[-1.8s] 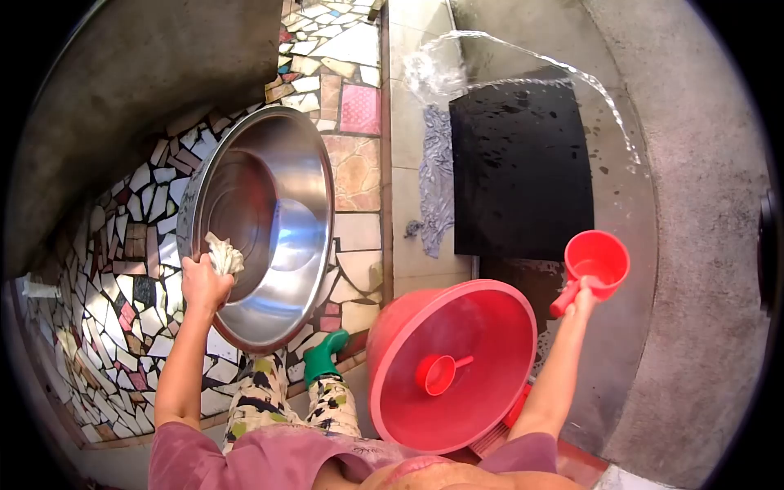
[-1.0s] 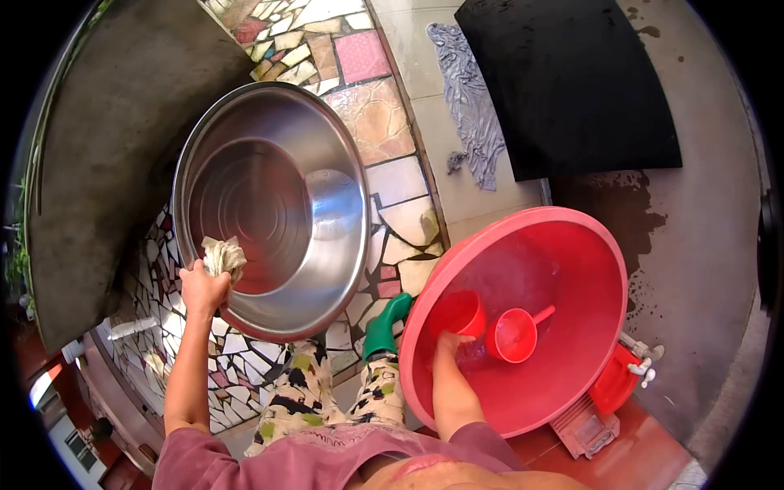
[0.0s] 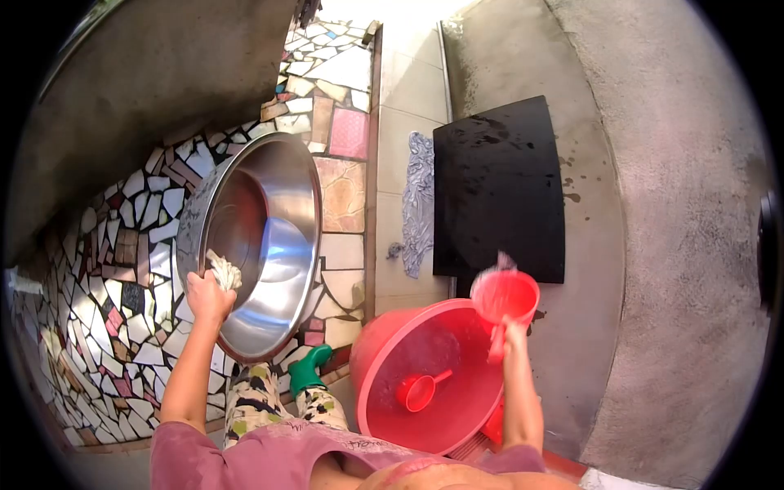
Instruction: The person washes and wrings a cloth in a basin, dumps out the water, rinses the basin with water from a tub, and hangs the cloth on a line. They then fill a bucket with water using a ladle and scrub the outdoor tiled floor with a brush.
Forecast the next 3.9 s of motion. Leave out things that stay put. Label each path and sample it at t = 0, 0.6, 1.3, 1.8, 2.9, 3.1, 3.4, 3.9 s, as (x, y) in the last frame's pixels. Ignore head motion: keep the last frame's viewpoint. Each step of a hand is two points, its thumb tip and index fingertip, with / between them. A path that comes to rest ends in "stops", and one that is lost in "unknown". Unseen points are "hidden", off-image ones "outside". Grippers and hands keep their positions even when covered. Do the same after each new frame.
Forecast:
large steel basin: (254, 245) (263, 243) (294, 251) (294, 256) (241, 246) (245, 242) (251, 243) (265, 257)
small cream rag: (224, 271) (235, 267) (249, 273) (246, 278) (220, 273) (226, 267) (232, 260) (242, 275)
red plastic ladle: (506, 298) (510, 294) (402, 372) (412, 358) (584, 177) (561, 218) (484, 348) (427, 412)
left hand: (226, 292)/(211, 281) (237, 287)/(221, 276) (247, 290)/(229, 275) (244, 292)/(225, 276) (228, 295)/(206, 283) (231, 288)/(213, 276) (236, 282)/(219, 269) (242, 291)/(227, 276)
right hand: (505, 315)/(503, 316) (512, 312)/(500, 315) (390, 382)/(413, 390) (398, 374)/(391, 372) (569, 161)/(592, 196) (559, 210)/(558, 221) (482, 349)/(476, 350) (424, 416)/(419, 413)

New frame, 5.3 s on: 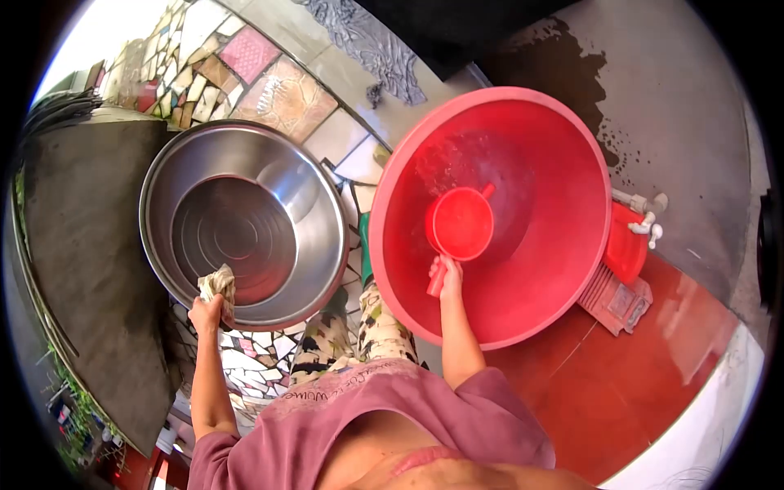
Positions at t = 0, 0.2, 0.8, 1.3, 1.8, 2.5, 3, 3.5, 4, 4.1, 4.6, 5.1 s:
large steel basin: (243, 225) (221, 236) (134, 335) (139, 305) (208, 255) (279, 312) (316, 281) (345, 293) (320, 328) (314, 340) (349, 440) (419, 444)
small cream rag: (218, 285) (219, 286) (212, 290) (213, 279) (213, 281) (228, 278) (271, 193) (360, 226) (313, 290) (297, 307) (316, 395) (362, 385)
red plastic ladle: (461, 224) (484, 250) (547, 44) (553, 23) (468, 253) (479, 198) stops
left hand: (217, 297)/(204, 299) (216, 302)/(203, 303) (206, 318)/(198, 317) (204, 305)/(196, 303) (206, 293)/(195, 296) (221, 301)/(220, 293) (267, 192)/(264, 190) (356, 213)/(343, 205) (309, 274)/(305, 269) (293, 293)/(291, 287) (311, 404)/(311, 387) (363, 401)/(365, 390)
right hand: (444, 256)/(443, 256) (458, 294)/(459, 290) (517, 132)/(569, 94) (491, 76)/(499, 69) (452, 275)/(451, 275) (447, 343)/(456, 331) (390, 350)/(394, 345) (386, 378)/(387, 373) (364, 367)/(364, 361) (352, 364)/(352, 357) (357, 391)/(357, 382) (414, 409)/(419, 405)

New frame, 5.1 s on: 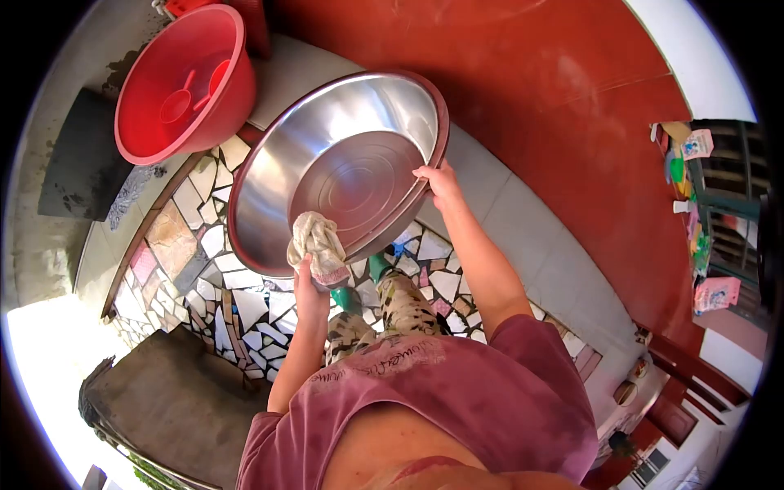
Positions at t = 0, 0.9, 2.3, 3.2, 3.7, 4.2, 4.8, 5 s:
large steel basin: (339, 175) (368, 123) (382, 191) hidden hidden hidden hidden hidden
small cream rag: (316, 246) (353, 209) (380, 242) hidden hidden hidden hidden hidden
left hand: (307, 258)/(310, 246) (352, 204)/(351, 206) (322, 238)/(319, 225) (494, 379)/(491, 374) (529, 445)/(528, 442) (529, 441)/(531, 439) (537, 463)/(536, 461) (527, 481)/(526, 479)
right hand: (417, 171)/(423, 161) (414, 181)/(419, 180) (393, 401)/(398, 396) (417, 460)/(415, 457) (414, 475)/(416, 475) (464, 486)/(461, 483) outside outside

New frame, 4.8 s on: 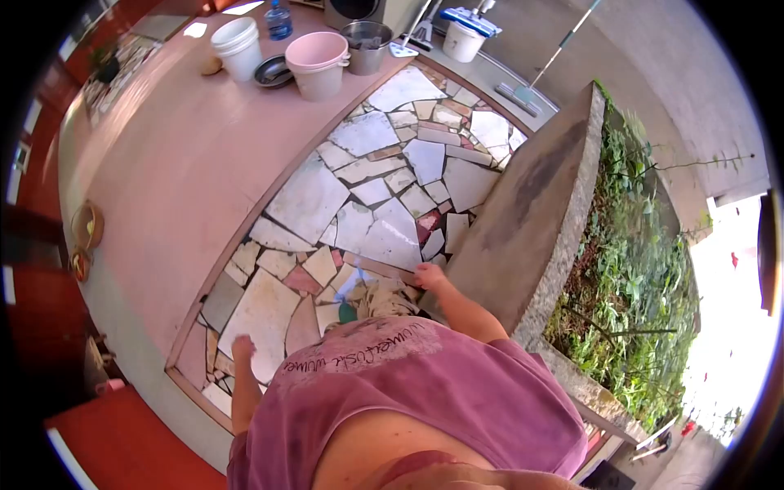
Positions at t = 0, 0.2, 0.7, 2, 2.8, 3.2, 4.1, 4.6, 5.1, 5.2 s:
dark gray cloth: (366, 43) (366, 43) (366, 43) (370, 37) outside outside outside outside outside outside
left hand: (248, 335)/(252, 341) (238, 224)/(241, 229) (262, 157)/(263, 164) (294, 83)/(292, 85) outside outside outside outside outside outside
right hand: (413, 274)/(412, 267) (436, 254)/(434, 252) (431, 141)/(432, 142) (371, 37)/(384, 41) outside outside outside outside outside outside

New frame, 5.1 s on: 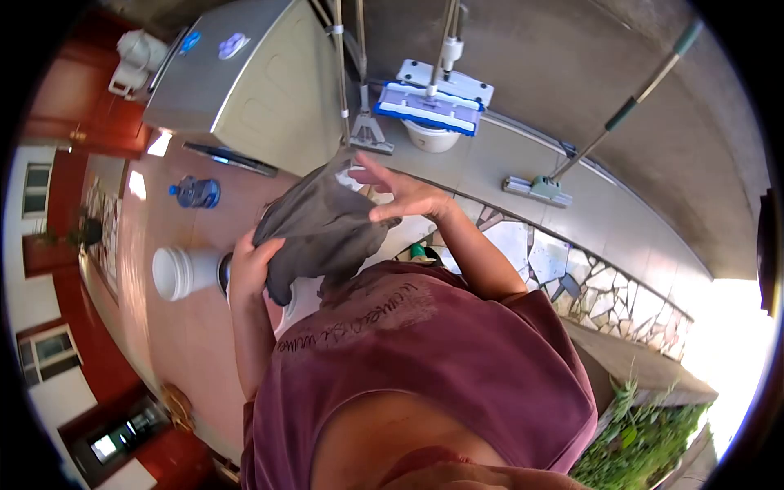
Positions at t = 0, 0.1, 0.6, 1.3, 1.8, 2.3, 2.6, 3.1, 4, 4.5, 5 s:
dark gray cloth: (321, 230) (333, 228) (335, 205) (267, 198) (235, 196) outside hidden hidden hidden hidden hidden
left hand: (277, 240)/(280, 222) (287, 236)/(291, 217) (297, 271)/(285, 262) (225, 212)/(244, 197) (175, 212)/(192, 191) (167, 180)/(183, 164) (189, 186)/(199, 178) (192, 165)/(202, 161) (218, 157)/(226, 158) (300, 239)/(299, 251) (343, 291)/(346, 296)
right hand: (373, 219)/(360, 153) (358, 205)/(339, 147) (360, 137)/(354, 147) (253, 249)/(237, 232) (219, 220)/(183, 184) unknown

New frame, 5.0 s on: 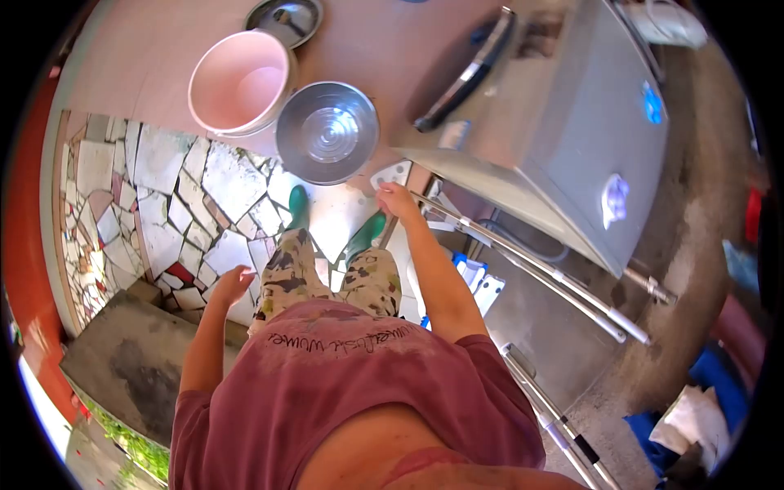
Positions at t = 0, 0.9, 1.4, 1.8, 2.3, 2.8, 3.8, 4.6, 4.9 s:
steel bucket: (326, 132) (326, 132) (326, 132) (326, 132) (335, 138) (311, 126) (67, 108) hidden (23, 300)
left hand: (251, 276)/(247, 271) (202, 345)/(209, 347) (185, 315)/(192, 318) (176, 317)/(182, 320) (146, 307)/(152, 311) (148, 284)/(153, 285) (199, 311)/(201, 312) (110, 321)/(115, 320) (100, 314)/(103, 311)
right hand: (378, 194)/(376, 190) (259, 113)/(262, 137) (248, 121)/(249, 126) (303, 147)/(320, 154) (337, 169)/(337, 176) (331, 120)/(325, 131) unknown

